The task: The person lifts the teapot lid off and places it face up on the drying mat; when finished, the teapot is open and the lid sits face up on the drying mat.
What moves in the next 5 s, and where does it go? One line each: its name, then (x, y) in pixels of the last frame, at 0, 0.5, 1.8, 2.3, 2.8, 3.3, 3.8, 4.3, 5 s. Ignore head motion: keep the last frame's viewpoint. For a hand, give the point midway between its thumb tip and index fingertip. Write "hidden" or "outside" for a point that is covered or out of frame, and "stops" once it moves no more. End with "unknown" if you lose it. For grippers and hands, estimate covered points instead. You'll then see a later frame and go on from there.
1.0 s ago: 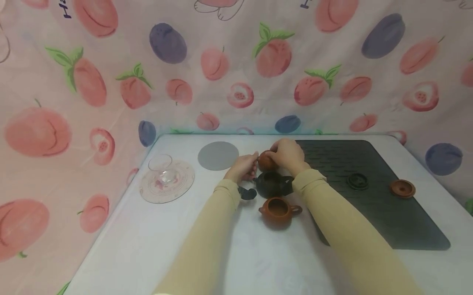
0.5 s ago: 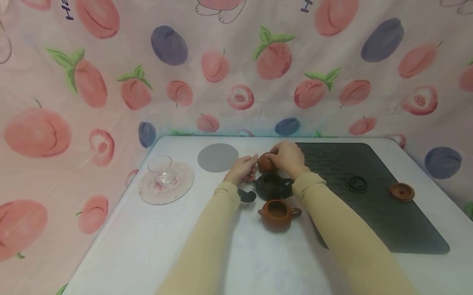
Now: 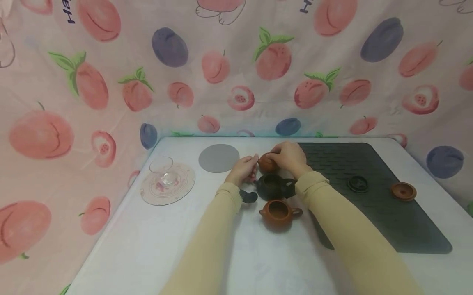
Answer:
brown clay teapot lid: (269, 157) (270, 156) (276, 153) (286, 155) (292, 156) (299, 158) (307, 161) (315, 165) (324, 174)
right hand: (270, 155) (272, 153) (280, 150) (289, 152) (293, 154) (303, 152) (301, 162) (310, 167) (320, 174)

